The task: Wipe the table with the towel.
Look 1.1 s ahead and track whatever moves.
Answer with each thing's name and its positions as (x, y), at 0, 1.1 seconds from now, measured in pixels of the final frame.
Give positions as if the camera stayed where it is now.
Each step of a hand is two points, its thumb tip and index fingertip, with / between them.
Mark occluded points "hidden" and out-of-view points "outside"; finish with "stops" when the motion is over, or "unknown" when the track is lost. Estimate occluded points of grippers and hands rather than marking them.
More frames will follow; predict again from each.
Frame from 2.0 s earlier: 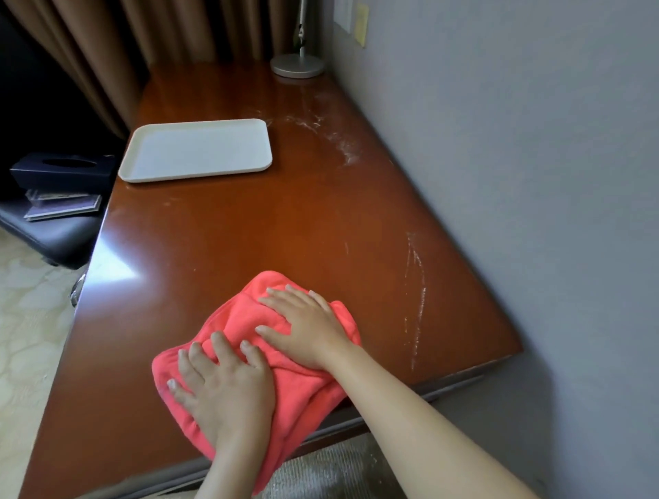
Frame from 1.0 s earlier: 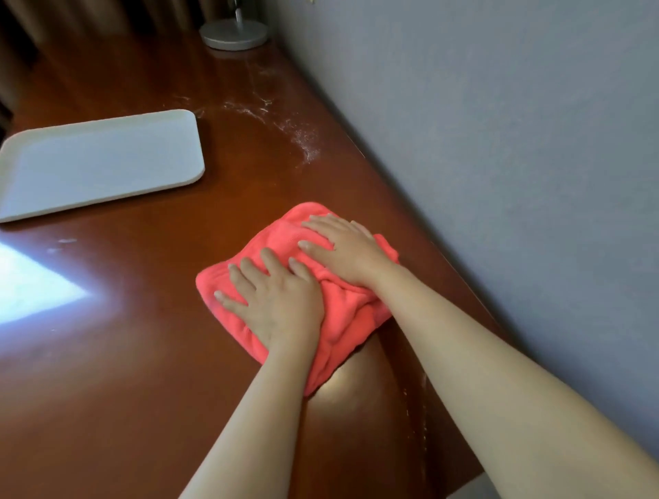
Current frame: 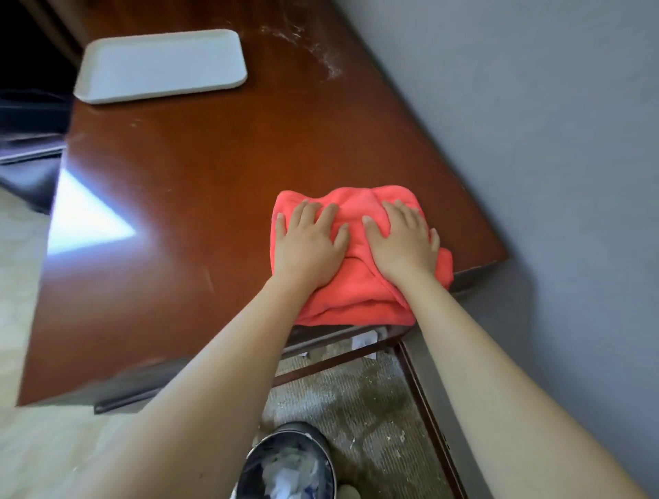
coral pink towel: (357, 257) outside
left hand: (342, 222)/(333, 198) outside
right hand: (368, 215)/(386, 197) outside

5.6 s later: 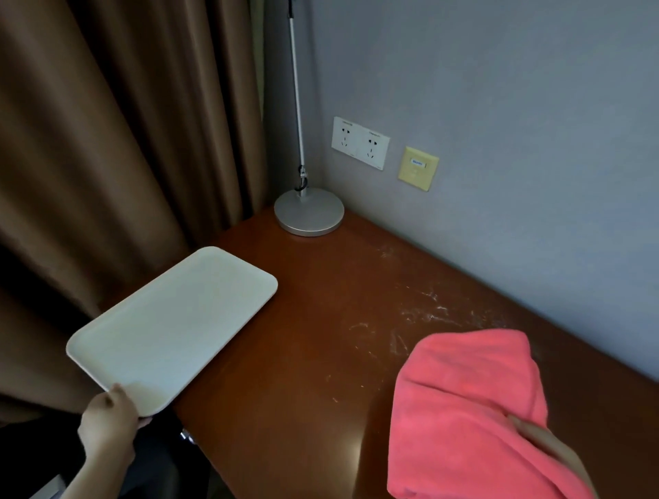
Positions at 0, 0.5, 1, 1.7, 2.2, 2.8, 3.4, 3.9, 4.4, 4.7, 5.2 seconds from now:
coral pink towel: hidden hidden (359, 306) (342, 260) (375, 263) (369, 282) (331, 333) (341, 435) (337, 371) (330, 322) (359, 290)
left hand: (110, 382)/(126, 390) (259, 319)/(250, 319) (333, 286)/(325, 287) (340, 244)/(336, 230) (375, 254)/(368, 238) (366, 270)/(358, 253) (327, 326)/(308, 313) (342, 437)/(332, 446) (345, 358)/(315, 325) (329, 302)/(304, 287) (360, 273)/(338, 258)

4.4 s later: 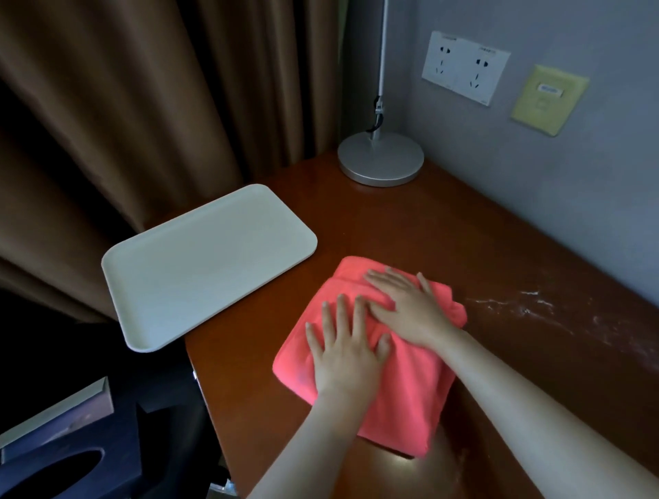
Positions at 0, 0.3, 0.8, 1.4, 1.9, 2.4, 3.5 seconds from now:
coral pink towel: (377, 348) (381, 289) (425, 258) (505, 274) (630, 376) (596, 348) (440, 416)
left hand: (390, 334)/(359, 286) (383, 264)/(355, 240) (430, 235)/(405, 214) (522, 254)/(497, 230) outside/(632, 316) (619, 326)/(608, 294) (447, 393)/(428, 348)
right hand: (366, 298)/(361, 269) (366, 242)/(360, 223) (415, 218)/(407, 204) (514, 236)/(507, 220) (648, 329)/(642, 303) (622, 306)/(623, 291) (443, 368)/(441, 334)

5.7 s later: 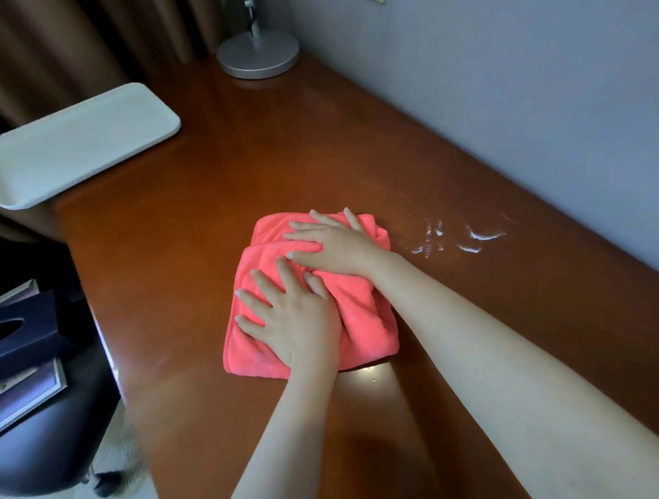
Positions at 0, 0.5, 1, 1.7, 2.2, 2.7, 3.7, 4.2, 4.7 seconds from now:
coral pink towel: (313, 293) (358, 242) (391, 205) (471, 252) (426, 273) (356, 346) (276, 325) (269, 377) outside

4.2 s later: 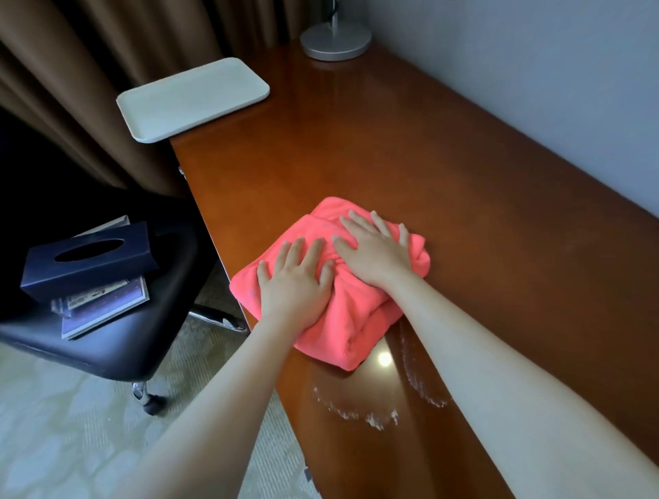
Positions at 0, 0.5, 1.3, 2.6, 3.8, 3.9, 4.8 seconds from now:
coral pink towel: (334, 282) (368, 394) (386, 432) (422, 458) (356, 167) (361, 164) (496, 199)
left hand: (328, 257)/(321, 233) (362, 374)/(353, 331) (386, 417)/(367, 371) (415, 440)/(370, 410) (353, 139)/(334, 136) (357, 135)/(341, 131) (492, 165)/(487, 152)
right hand: (336, 235)/(340, 213) (377, 337)/(381, 302) (391, 373)/(393, 331) (399, 401)/(369, 357) (340, 128)/(341, 119) (349, 124)/(351, 117) (502, 160)/(516, 155)

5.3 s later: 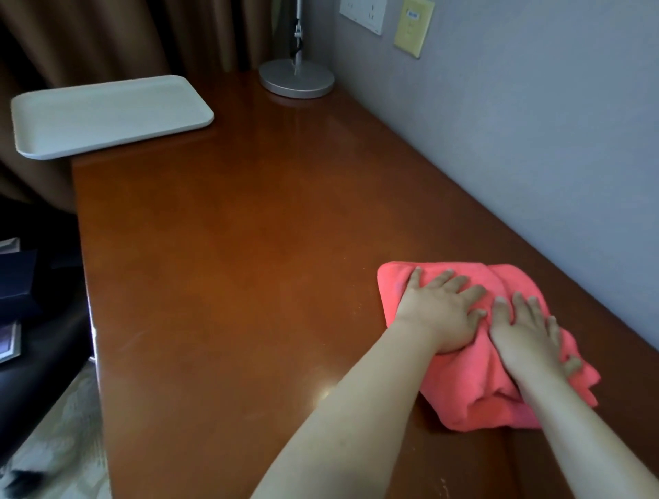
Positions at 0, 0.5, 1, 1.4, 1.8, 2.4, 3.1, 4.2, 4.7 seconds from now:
coral pink towel: (482, 343) (355, 268) (363, 322) (415, 482) outside outside outside hidden outside
left hand: (483, 305)/(481, 281) (348, 234)/(349, 218) (359, 294)/(354, 266) (420, 468)/(400, 406) outside outside outside unknown
right hand: (498, 298)/(515, 291) (367, 225)/(386, 218) (378, 279)/(395, 261) (439, 433)/(449, 383) outside outside outside unknown

